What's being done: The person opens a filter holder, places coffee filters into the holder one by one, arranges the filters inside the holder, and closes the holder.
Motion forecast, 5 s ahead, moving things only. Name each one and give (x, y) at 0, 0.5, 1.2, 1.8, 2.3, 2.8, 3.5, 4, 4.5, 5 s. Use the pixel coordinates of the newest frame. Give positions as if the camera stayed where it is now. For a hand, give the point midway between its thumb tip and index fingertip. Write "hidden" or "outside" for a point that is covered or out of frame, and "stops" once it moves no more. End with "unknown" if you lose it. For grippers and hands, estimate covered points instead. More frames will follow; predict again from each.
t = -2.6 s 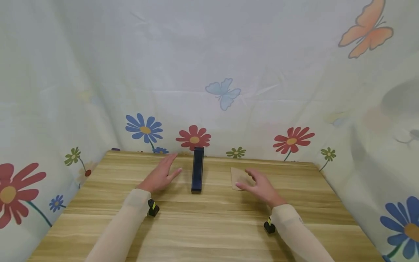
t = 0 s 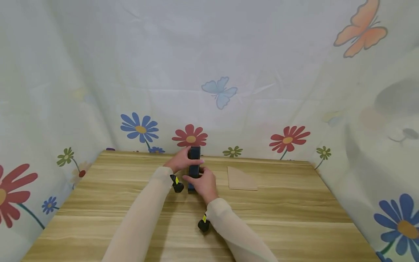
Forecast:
black filter holder with clear lid: (194, 169) (194, 169) (196, 169) (200, 169) (207, 172) (209, 183) (207, 195) (207, 200) stops
left hand: (205, 156) (205, 157) (205, 156) (206, 156) (206, 163) (206, 177) (205, 192) (206, 197) stops
right hand: (195, 171) (195, 171) (196, 174) (203, 174) (213, 176) (215, 185) (214, 197) (213, 202) stops

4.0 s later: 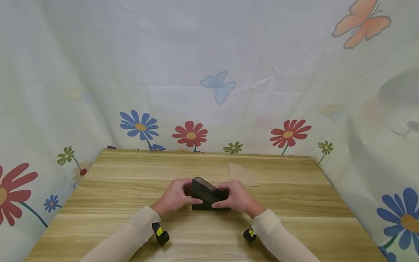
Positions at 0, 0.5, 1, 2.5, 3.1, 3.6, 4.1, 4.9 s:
right hand: (214, 198) (214, 199) (214, 199) (205, 180) (236, 177) (249, 181) (255, 185) (257, 167)

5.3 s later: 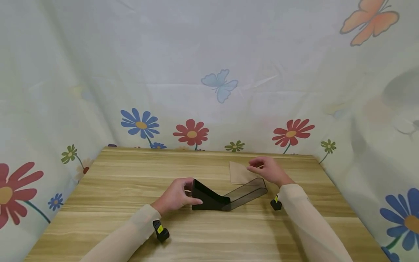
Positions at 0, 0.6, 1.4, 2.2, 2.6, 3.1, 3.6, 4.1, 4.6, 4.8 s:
right hand: (249, 164) (243, 168) (243, 170) (243, 169) (243, 169) (244, 169) (245, 170) stops

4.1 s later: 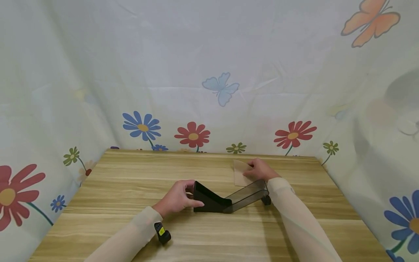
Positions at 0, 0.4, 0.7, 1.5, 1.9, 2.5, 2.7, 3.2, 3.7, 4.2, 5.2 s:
brown paper coffee filter: (242, 172) (242, 172) (242, 172) (247, 169) (252, 167) (251, 162) (248, 162) (238, 167) (229, 175) (220, 184) (215, 193)
right hand: (248, 171) (250, 171) (250, 171) (256, 166) (261, 162) (259, 160) (256, 160) (243, 165) (238, 174) (225, 180) (220, 189)

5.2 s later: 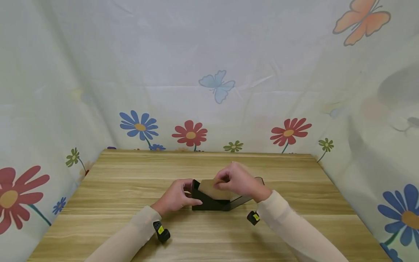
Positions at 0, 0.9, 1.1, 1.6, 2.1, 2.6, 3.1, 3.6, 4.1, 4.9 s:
right hand: (217, 186) (214, 191) (214, 193) (214, 195) (215, 195) (214, 198) (215, 192) (222, 179) (244, 160) (243, 168)

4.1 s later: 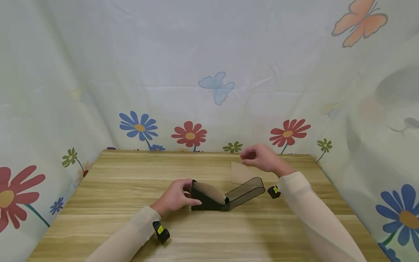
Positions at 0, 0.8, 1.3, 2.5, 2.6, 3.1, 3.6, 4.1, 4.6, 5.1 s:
right hand: (243, 160) (242, 169) (242, 171) (245, 169) (245, 169) (245, 167) (245, 167) (245, 166) (247, 169) (251, 168)

